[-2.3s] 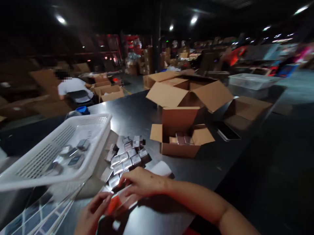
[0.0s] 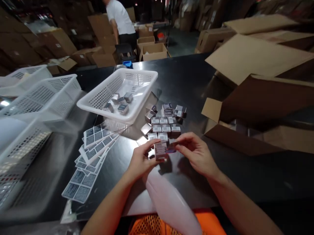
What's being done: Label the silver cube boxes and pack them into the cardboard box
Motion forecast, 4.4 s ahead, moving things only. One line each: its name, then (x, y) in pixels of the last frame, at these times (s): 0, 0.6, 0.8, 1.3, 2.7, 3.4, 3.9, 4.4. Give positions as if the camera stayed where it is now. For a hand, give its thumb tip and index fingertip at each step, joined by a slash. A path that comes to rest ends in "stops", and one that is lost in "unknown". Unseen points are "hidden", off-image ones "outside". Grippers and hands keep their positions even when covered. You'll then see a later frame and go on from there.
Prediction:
silver cube box: (161, 151) (161, 153) (162, 153) (160, 153) (221, 119) hidden hidden hidden
white label backing sheet: (169, 204) (169, 204) (169, 204) (169, 204) hidden (168, 155) hidden hidden
silver label sticker: (171, 148) (163, 154) (163, 154) (162, 153) hidden hidden hidden hidden
right hand: (176, 144)/(179, 143) (166, 150)/(172, 137) (165, 150)/(173, 137) (165, 150)/(173, 138) (225, 121)/(218, 118) (162, 154)/(160, 137) (237, 125)/(228, 118) (253, 112)/(239, 109)

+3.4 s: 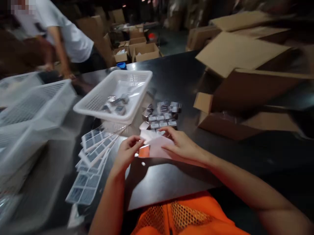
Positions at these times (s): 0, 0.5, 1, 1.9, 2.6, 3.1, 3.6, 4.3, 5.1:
silver cube box: hidden hidden (228, 100) (187, 132) (187, 132) (180, 147) (156, 152) (158, 147) (164, 152)
white label backing sheet: (164, 148) hidden hidden (185, 154) (179, 164) (180, 192) (174, 190) stops
silver label sticker: hidden hidden hidden (160, 158) (179, 153) (189, 107) (167, 118) (174, 121) (167, 152)
right hand: (159, 148)/(156, 133) (222, 115)/(214, 109) (232, 102)/(222, 100) (164, 162)/(159, 154) (185, 156)/(182, 154) (187, 150)/(190, 114) (155, 150)/(160, 119) (178, 125)/(180, 124) (170, 150)/(172, 132)

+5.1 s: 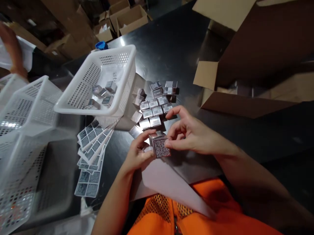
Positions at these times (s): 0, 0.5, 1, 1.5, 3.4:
white label backing sheet: (172, 184) (172, 184) (172, 184) (172, 184) (171, 162)
left hand: (159, 150)/(155, 131) (158, 149)/(155, 132) (159, 150)/(154, 132) (159, 153)/(156, 134) (129, 129)/(130, 128)
right hand: (164, 145)/(167, 121) (164, 145)/(168, 121) (164, 145)/(168, 121) (164, 145)/(168, 121) (156, 164)/(144, 139)

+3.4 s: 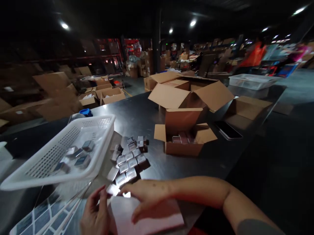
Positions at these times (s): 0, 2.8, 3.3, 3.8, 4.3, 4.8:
right hand: (132, 223)/(119, 194) (225, 137)/(236, 131) (232, 133)/(236, 131) (183, 160)/(189, 152) (101, 166)/(96, 158) (52, 215)/(47, 214)

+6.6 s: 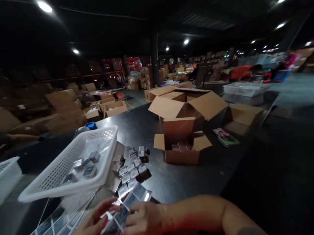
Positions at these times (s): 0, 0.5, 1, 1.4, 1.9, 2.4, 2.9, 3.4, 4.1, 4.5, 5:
silver cube box: (132, 186) (132, 186) (132, 186) (132, 186) (132, 186) (132, 186) (132, 198) (134, 200) (136, 200) stops
sheet of silver labels: (127, 209) (126, 218) (125, 229) outside outside outside outside stops
silver label sticker: hidden hidden hidden (128, 206) (126, 208) (132, 167) (134, 179) (136, 194) (135, 199) stops

